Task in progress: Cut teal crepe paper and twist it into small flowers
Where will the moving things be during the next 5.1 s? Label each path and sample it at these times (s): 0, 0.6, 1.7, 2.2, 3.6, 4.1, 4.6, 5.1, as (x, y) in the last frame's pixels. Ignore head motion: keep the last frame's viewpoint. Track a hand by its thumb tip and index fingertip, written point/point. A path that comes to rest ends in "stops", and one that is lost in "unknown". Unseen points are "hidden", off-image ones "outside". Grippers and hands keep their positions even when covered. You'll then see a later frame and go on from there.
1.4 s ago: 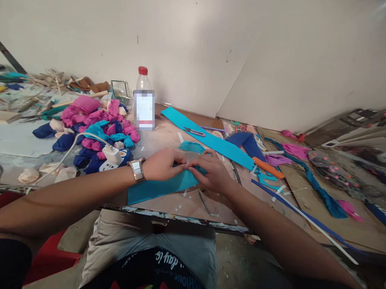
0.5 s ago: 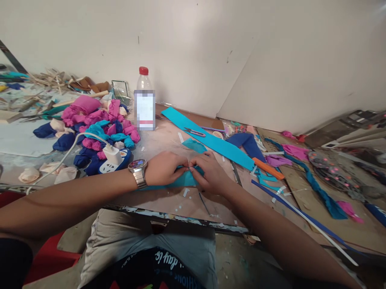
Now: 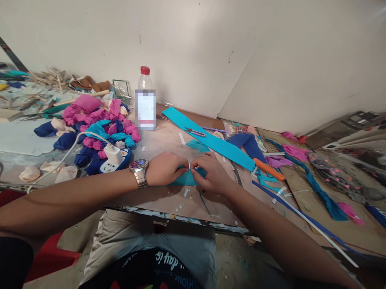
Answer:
left hand: (187, 169)/(185, 171) (188, 170)/(183, 176) (188, 170)/(175, 174) (187, 170)/(182, 173) (188, 169)/(182, 174) (186, 166)/(184, 171) (188, 165)/(184, 167) (188, 166)/(186, 168)

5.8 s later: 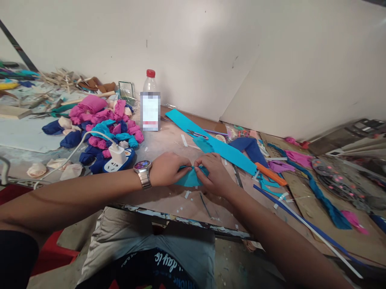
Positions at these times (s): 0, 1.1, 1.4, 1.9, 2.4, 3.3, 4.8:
left hand: (191, 168)/(190, 170) (184, 174)/(181, 178) (185, 176)/(184, 179) (192, 170)/(183, 176) (184, 170)/(185, 176) (179, 175)/(187, 174) (192, 171)/(184, 176)

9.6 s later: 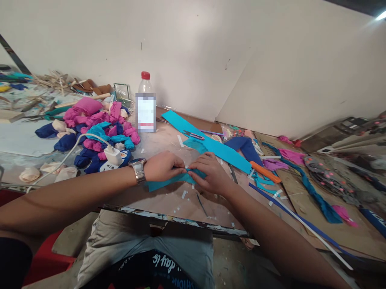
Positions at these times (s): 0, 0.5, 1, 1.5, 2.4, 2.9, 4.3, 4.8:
left hand: (186, 171)/(178, 176) (184, 174)/(173, 177) (179, 173)/(176, 177) unknown

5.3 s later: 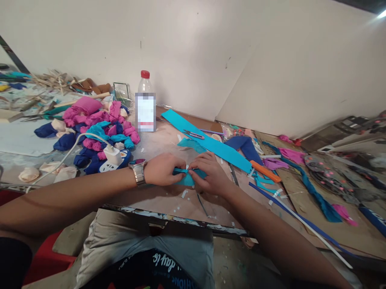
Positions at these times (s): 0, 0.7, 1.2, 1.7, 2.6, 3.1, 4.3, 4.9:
left hand: (184, 175)/(181, 176) (188, 173)/(184, 176) (186, 170)/(180, 176) (177, 172)/(179, 177) (182, 176)/(178, 179) (188, 172)/(179, 177) stops

